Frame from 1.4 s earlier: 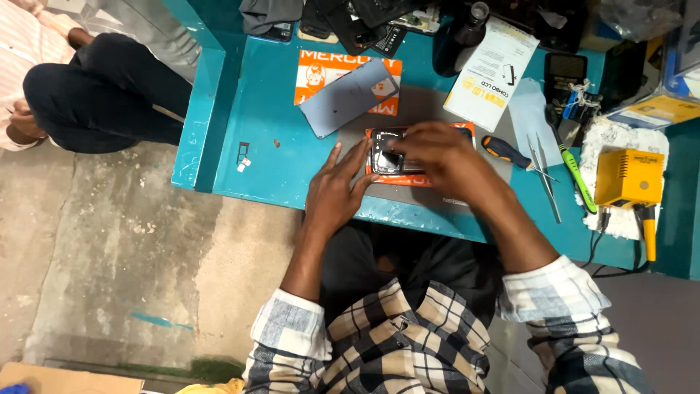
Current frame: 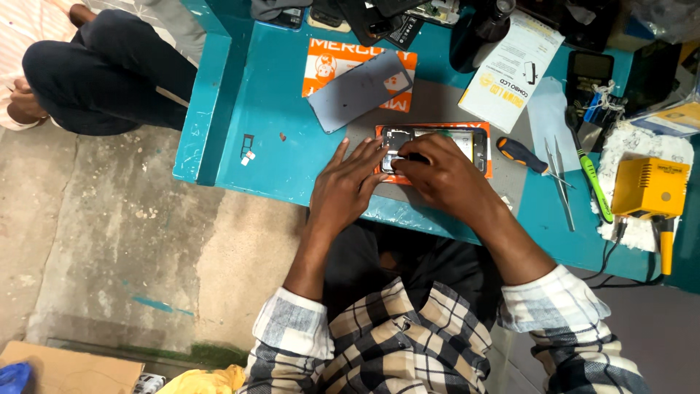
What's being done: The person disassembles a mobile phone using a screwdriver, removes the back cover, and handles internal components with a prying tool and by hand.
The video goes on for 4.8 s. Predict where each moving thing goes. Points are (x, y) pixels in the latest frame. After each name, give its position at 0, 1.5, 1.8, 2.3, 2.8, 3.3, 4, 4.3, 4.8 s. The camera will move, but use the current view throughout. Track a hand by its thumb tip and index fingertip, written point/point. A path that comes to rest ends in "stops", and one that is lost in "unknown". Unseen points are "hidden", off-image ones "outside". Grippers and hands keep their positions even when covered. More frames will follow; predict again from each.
left hand: (385, 177)/(385, 147) (388, 176)/(386, 157) (387, 176)/(386, 155) (387, 165)/(383, 158) (391, 165)/(384, 162) (388, 164)/(381, 161) (394, 165)/(380, 152) (397, 169)/(375, 128) (395, 172)/(378, 136)
right hand: (403, 178)/(394, 166) (411, 171)/(400, 144) (412, 182)/(406, 159) (414, 185)/(403, 166) (407, 184)/(407, 164) (423, 177)/(415, 120) (424, 181)/(419, 119) (424, 182)/(421, 127) (424, 185)/(436, 134)

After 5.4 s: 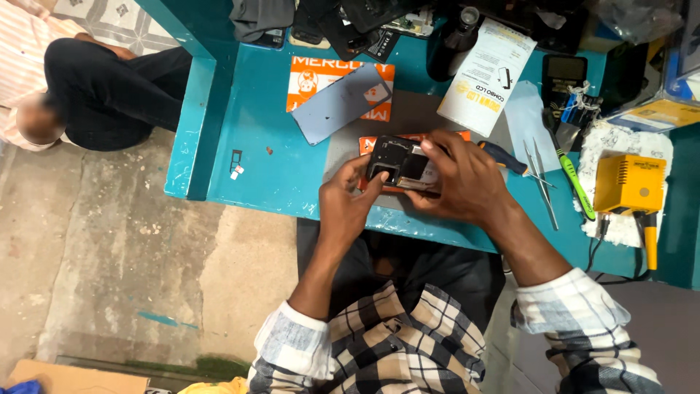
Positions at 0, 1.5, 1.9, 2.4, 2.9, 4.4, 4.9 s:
opened black smartphone: (416, 166) (400, 280) (398, 277) (398, 277) (405, 276) (349, 251) (358, 224)
light blue phone back cover: (341, 104) (341, 104) (341, 104) (341, 104) (341, 104) (335, 105) (454, 94)
left hand: (384, 177)/(374, 157) (376, 255)/(382, 241) (376, 257)/(379, 238) (375, 258)/(380, 237) (380, 260)/(383, 241) (316, 238)/(320, 221) (320, 214)/(323, 197)
right hand: (408, 191)/(425, 138) (393, 261)/(397, 248) (395, 264)/(398, 249) (395, 263)/(399, 249) (397, 268)/(401, 249) (366, 98)/(375, 58) (513, 97)/(530, 79)

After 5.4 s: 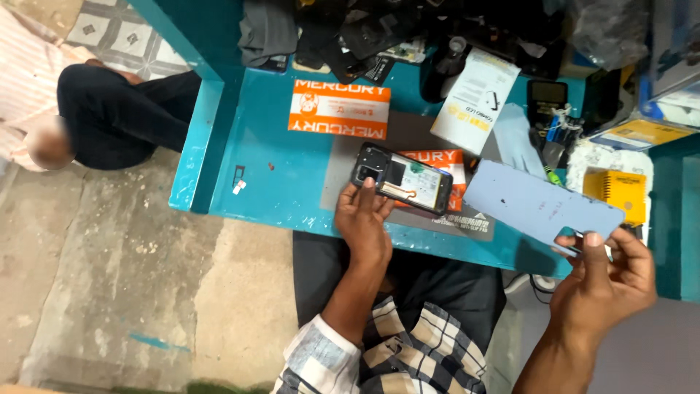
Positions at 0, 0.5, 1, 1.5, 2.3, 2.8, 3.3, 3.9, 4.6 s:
opened black smartphone: (402, 180) (411, 177) (413, 180) (419, 176) (419, 176) (409, 175) (409, 179) (407, 177) (414, 170)
light blue phone back cover: (541, 208) (521, 216) (522, 224) (536, 236) (362, 258) (306, 180) (303, 164) (307, 163) (311, 154)
left hand: (369, 180)/(369, 177) (385, 180)/(376, 185) (382, 190)/(364, 201) (375, 195)/(361, 197) (355, 264)/(355, 252) (306, 190)/(303, 178) (296, 177)/(299, 166) (301, 176)/(302, 161) (310, 162)/(296, 144)
right hand: (591, 235)/(606, 234) (566, 244)/(579, 239) (569, 249)/(584, 244) (590, 260)/(603, 256) (436, 221)/(436, 200) (384, 199)/(393, 165) (383, 197)/(391, 171) (390, 195)/(390, 181) (405, 194)/(407, 186)

